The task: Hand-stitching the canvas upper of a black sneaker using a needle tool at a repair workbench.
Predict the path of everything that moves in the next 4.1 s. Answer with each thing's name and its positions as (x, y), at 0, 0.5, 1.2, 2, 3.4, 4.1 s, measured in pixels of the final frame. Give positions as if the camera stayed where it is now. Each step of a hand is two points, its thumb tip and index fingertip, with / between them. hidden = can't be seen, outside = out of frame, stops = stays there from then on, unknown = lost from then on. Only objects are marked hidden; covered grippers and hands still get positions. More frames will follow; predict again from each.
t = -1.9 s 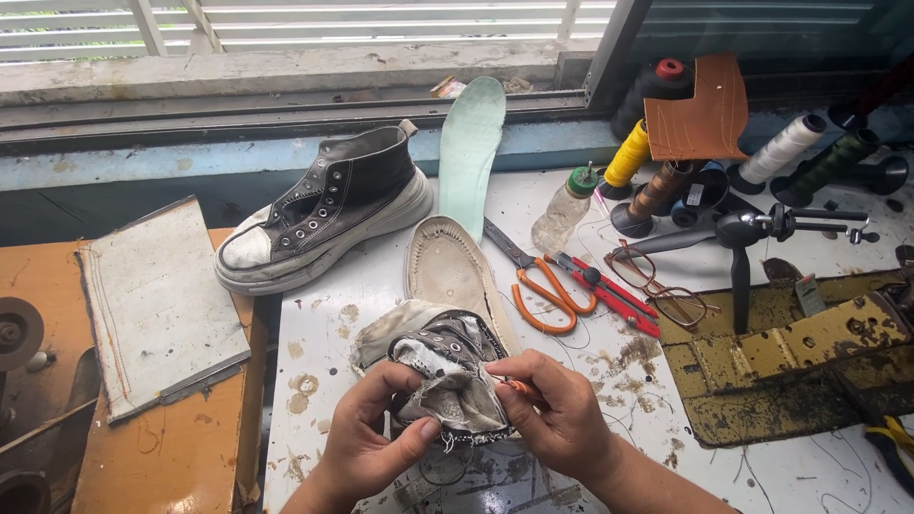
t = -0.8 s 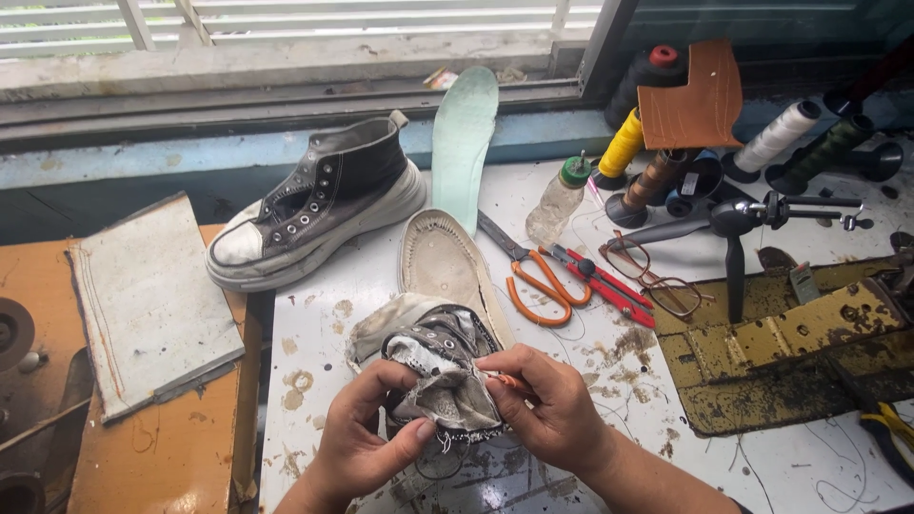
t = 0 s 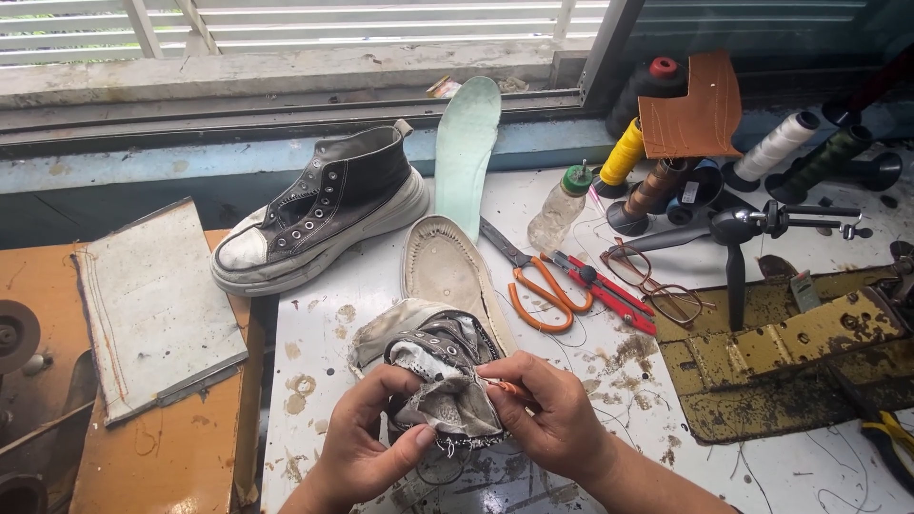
worn black and white canvas sneaker upper: (428, 371) (430, 374) (431, 377) (442, 385) (439, 380) (448, 393)
orange-handled needle tool: (507, 387) (507, 389) (509, 394) (547, 444) (500, 423) (523, 438)
left hand: (430, 430)/(419, 398) (425, 431)/(417, 398) (422, 430)/(414, 404) (489, 468)/(483, 429) (451, 434)/(438, 425) (481, 471)/(470, 455)
right hand: (495, 392)/(482, 374) (494, 394)/(481, 376) (492, 399)/(480, 379) (496, 435)/(502, 433) (499, 439)/(492, 403) (502, 443)/(502, 450)

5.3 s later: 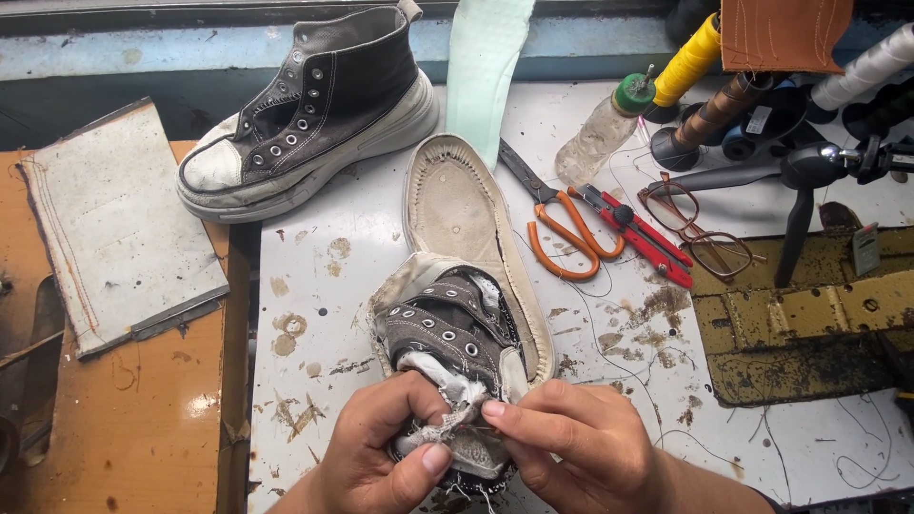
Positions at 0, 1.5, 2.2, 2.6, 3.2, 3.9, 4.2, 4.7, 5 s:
orange-handled needle tool: hidden hidden (531, 436) (557, 402) (529, 416) (492, 434) (487, 436) (486, 424) (485, 425)
left hand: (440, 453)/(433, 435) (476, 474)/(448, 459) (486, 488)/(465, 461) (494, 461)/(477, 448) (434, 455)/(424, 438) (436, 454)/(428, 440) (451, 458)/(436, 448) (453, 432)/(417, 421) (448, 440)/(357, 431)
right hand: (510, 440)/(493, 409) (509, 465)/(484, 436) (513, 483)/(487, 423) (521, 415)/(528, 422) (522, 444)/(497, 415) (535, 447)/(500, 418) (527, 446)/(492, 417) (522, 435)/(488, 411) (526, 444)/(489, 409)

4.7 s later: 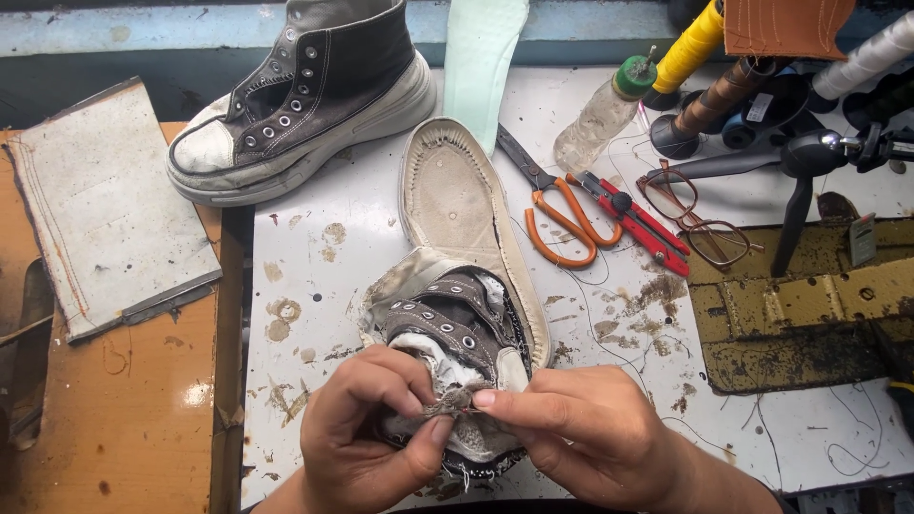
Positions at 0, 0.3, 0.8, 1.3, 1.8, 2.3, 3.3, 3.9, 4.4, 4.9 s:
orange-handled needle tool: (481, 411) (480, 412) (479, 408) (477, 406) (499, 402) (537, 378) (556, 362) (505, 412) hidden hidden
left hand: (448, 420)/(412, 408) (443, 427)/(351, 417) (444, 432)/(350, 440) (450, 421)/(347, 429) (463, 416)/(373, 409) (496, 436)/(440, 418) (486, 428)/(469, 432) (410, 433)/(400, 435) (411, 447)/(395, 441) (426, 439)/(391, 438)
right hand: (517, 423)/(484, 398) (521, 431)/(484, 396) (525, 435)/(486, 395) (517, 426)/(481, 392) (515, 415)/(506, 389) (501, 429)/(493, 368) (519, 365)/(527, 384) (530, 424)/(520, 400) (524, 426)/(497, 409) (525, 424)/(496, 410)

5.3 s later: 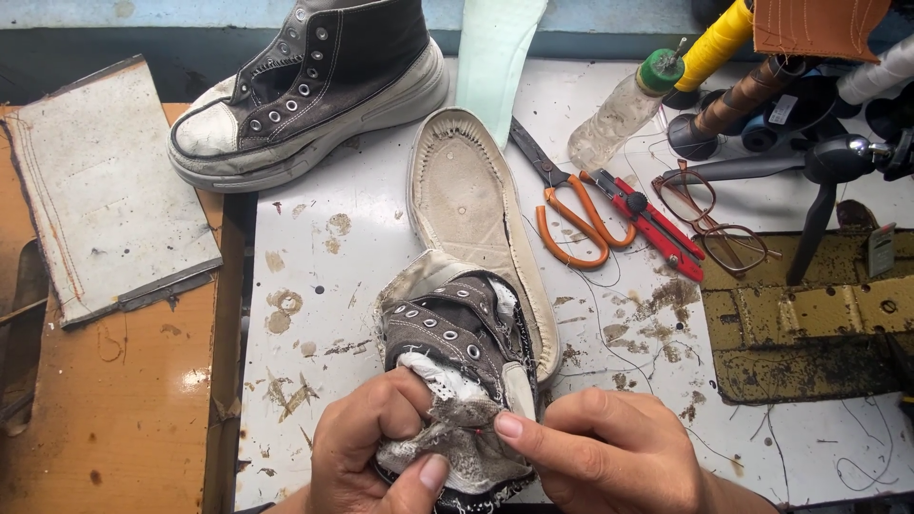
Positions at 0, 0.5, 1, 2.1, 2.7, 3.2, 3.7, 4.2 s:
worn black and white canvas sneaker upper: (457, 374) (457, 368) (456, 362) (469, 361) (485, 429) outside (486, 417) (470, 264)
orange-handled needle tool: hidden hidden hidden (578, 375) (651, 333) outside (530, 357) (527, 238)
left hand: (439, 455)/(401, 453) (458, 452)/(402, 467) (470, 435)/(423, 455) (501, 448)/(470, 458) (454, 411)/(427, 417) outside (395, 334)/(379, 293) (449, 218)/(433, 228)
right hand: (539, 446)/(509, 422) (532, 447)/(505, 430) (526, 438)/(502, 406) (518, 385)/(536, 395) (615, 358)/(593, 339) outside/(666, 479) (486, 386)/(500, 374) (481, 266)/(485, 267)

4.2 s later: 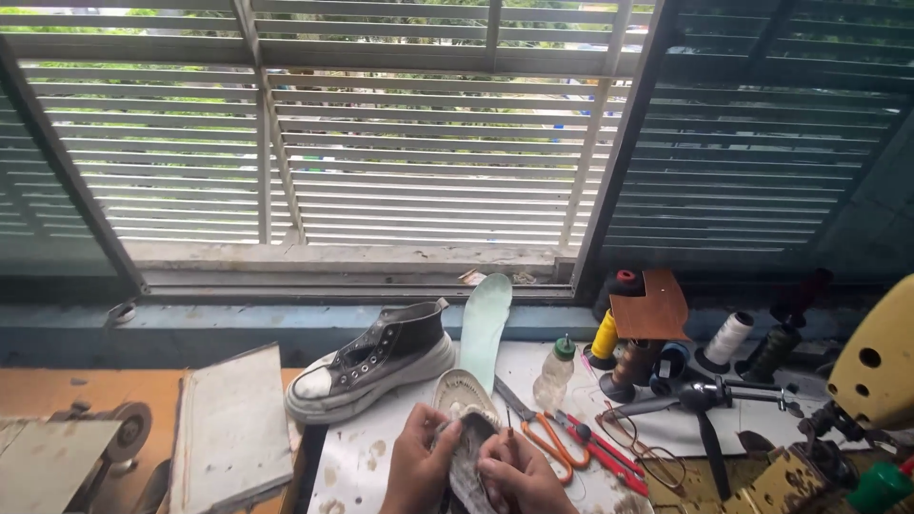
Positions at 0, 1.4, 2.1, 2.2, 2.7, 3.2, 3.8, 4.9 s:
worn black and white canvas sneaker upper: (471, 460) (481, 397) (512, 383) (511, 383) (505, 392) (506, 406) (502, 403) (509, 415)
orange-handled needle tool: (507, 440) (531, 380) (559, 401) (555, 410) (551, 426) (572, 411) (536, 409) (557, 424)
left hand: (457, 425)/(447, 434) (460, 373)/(470, 395) (488, 399)/(493, 397) (486, 399)/(491, 395) (500, 412)/(501, 412) (488, 406)/(488, 412) (525, 457)/(485, 415) (504, 427)/(505, 410)
right hand: (478, 460)/(481, 463) (495, 399)/(510, 369) (521, 395)/(524, 373) (512, 407)/(516, 370) (512, 398)/(518, 391) (533, 402)/(517, 402) (509, 415)/(511, 399) (540, 412)/(518, 420)

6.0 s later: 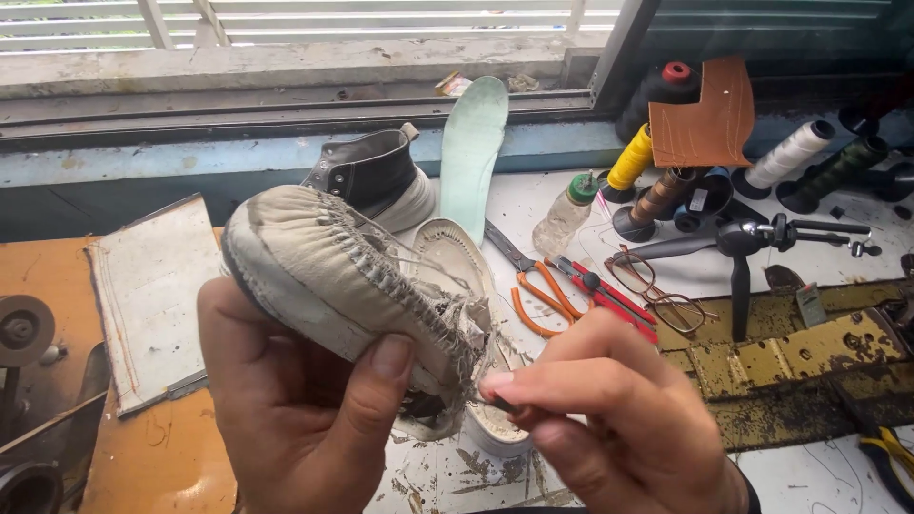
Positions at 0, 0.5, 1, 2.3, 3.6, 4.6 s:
worn black and white canvas sneaker upper: (364, 303) (365, 322) (363, 323) (412, 305) (394, 318) (420, 414)
orange-handled needle tool: (511, 405) (503, 393) (497, 399) (509, 427) (516, 466) (509, 351)
left hand: (394, 351)/(313, 312) (375, 360)/(289, 347) (433, 400)/(283, 351) (451, 395)/(442, 346) (418, 436)/(396, 346) (422, 399)/(429, 358)
right hand: (547, 427)/(500, 381) (514, 417)/(502, 372) (514, 423)/(499, 381) (508, 445)/(510, 416) (537, 483)/(515, 452) (516, 362)/(513, 357)

